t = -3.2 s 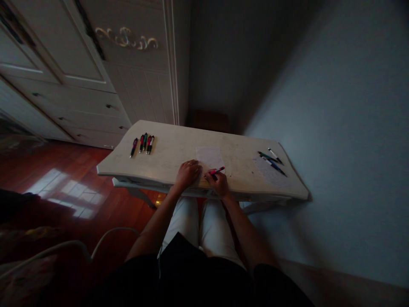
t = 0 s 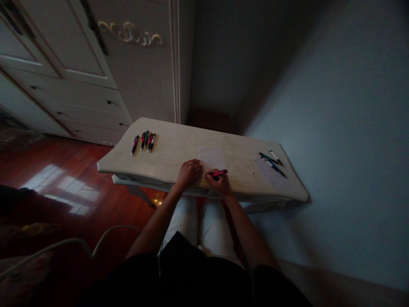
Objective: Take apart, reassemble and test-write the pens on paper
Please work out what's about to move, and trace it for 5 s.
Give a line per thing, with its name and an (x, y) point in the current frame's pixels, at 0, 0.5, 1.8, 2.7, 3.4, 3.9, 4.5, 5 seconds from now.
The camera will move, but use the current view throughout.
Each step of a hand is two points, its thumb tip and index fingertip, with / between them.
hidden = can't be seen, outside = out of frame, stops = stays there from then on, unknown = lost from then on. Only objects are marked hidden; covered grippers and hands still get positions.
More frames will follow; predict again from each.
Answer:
pink and black pen: (217, 173) (226, 169) (219, 173) (231, 171) (237, 184) (240, 183) (251, 196) (254, 193)
small sheet of white paper: (211, 159) (211, 159) (211, 159) (211, 159) (211, 159) (215, 165) (218, 170) (202, 159)
left hand: (201, 169)/(203, 168) (201, 169)/(203, 168) (200, 169)/(202, 168) (201, 169)/(202, 168) (202, 171)/(203, 170) (206, 174)/(205, 168) (203, 186)/(205, 184) (190, 183)/(192, 183)
right hand: (208, 175)/(206, 175) (215, 169)/(216, 171) (209, 176)/(207, 172) (221, 174)/(222, 169) (229, 190)/(246, 168) (231, 188)/(253, 170) (244, 197)/(258, 185) (249, 197)/(260, 184)

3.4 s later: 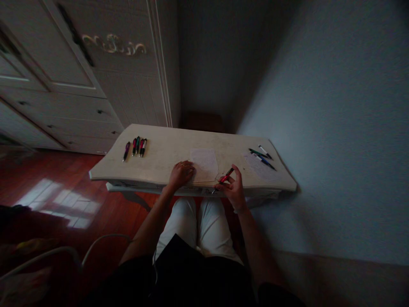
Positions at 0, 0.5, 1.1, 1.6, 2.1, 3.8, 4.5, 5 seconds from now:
pink and black pen: (223, 180) (226, 179) (237, 190) (239, 187) (240, 181) hidden (264, 154) (261, 154)
small sheet of white paper: (204, 165) (205, 164) (207, 169) (191, 160) (200, 167) (199, 173) (195, 172) (192, 170)
left hand: (194, 171)/(195, 170) (197, 173)/(197, 168) (195, 185)/(197, 183) (182, 184)/(184, 184) (202, 186)/(203, 188) (183, 177)/(189, 173) unknown
right hand: (218, 186)/(234, 165) (220, 185)/(241, 166) (233, 192)/(247, 179) (237, 191)/(249, 178) (234, 185)/(249, 173) unknown

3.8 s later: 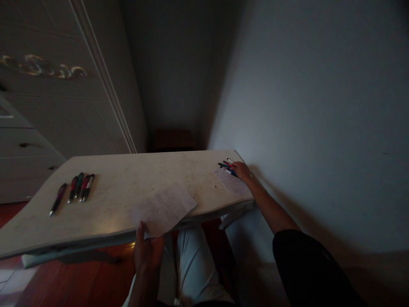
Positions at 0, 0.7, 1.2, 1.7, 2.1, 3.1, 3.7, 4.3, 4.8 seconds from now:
small sheet of white paper: (164, 210) (157, 210) (153, 210) (159, 199) stops
purple and black pen: (58, 199) (58, 199) (58, 199) (58, 199) (58, 199) (146, 190) (158, 203) (159, 207) (154, 222)

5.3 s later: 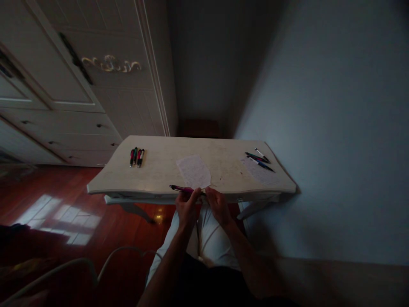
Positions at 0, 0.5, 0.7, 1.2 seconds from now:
left hand: (199, 189)/(194, 192) (190, 187)/(185, 177) (188, 185)/(184, 183) (184, 185)/(180, 187)
right hand: (207, 189)/(206, 200) (208, 184)/(210, 197) (205, 184)/(208, 193) (203, 183)/(201, 191)

